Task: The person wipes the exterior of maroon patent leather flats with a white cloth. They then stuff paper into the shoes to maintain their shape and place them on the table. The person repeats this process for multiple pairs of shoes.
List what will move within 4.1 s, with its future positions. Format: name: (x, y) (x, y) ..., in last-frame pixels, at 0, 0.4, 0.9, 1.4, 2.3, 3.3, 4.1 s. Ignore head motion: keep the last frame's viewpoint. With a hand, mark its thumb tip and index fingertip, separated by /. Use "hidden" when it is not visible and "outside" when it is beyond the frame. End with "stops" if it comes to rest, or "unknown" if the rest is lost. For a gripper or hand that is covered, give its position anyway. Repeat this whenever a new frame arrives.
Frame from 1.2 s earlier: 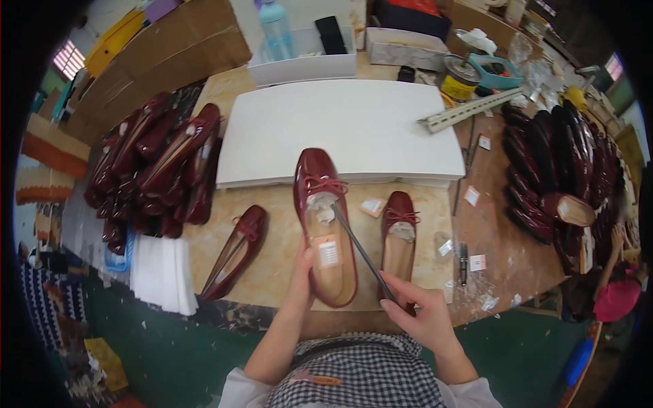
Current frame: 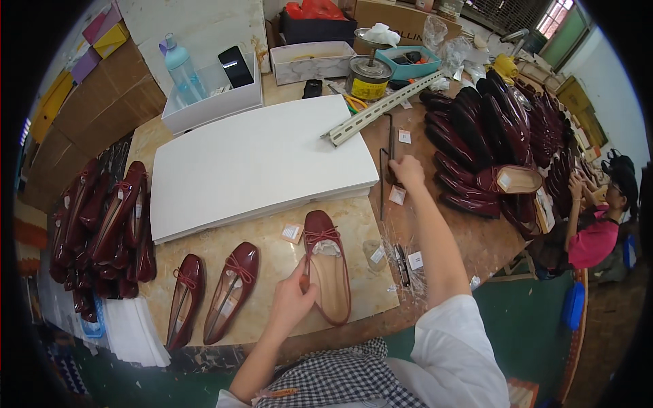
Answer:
maroon patent flat with bow: (326, 267) (275, 269) (261, 278) (278, 284) (288, 281) (306, 277) (319, 265)
maroon patent flat with bow: (186, 302) (186, 302) (186, 302) (186, 302) (186, 302) (184, 303) (256, 305)
thin dark shoe support stick: (392, 148) (318, 262) (268, 296) (281, 297) (278, 290) (303, 294) hidden
left hand: (309, 286)/(302, 259) (267, 284)/(288, 266) (272, 301)/(260, 272) (279, 295)/(279, 273) (272, 294)/(289, 270) (176, 306)/(168, 303) (183, 311)/(184, 306)
right hand: (394, 159)/(401, 165) (348, 286)/(345, 265) (304, 297)/(298, 278) (315, 305)/(308, 284) (298, 288)/(295, 269) (316, 301)/(319, 282) (347, 278)/(346, 256)

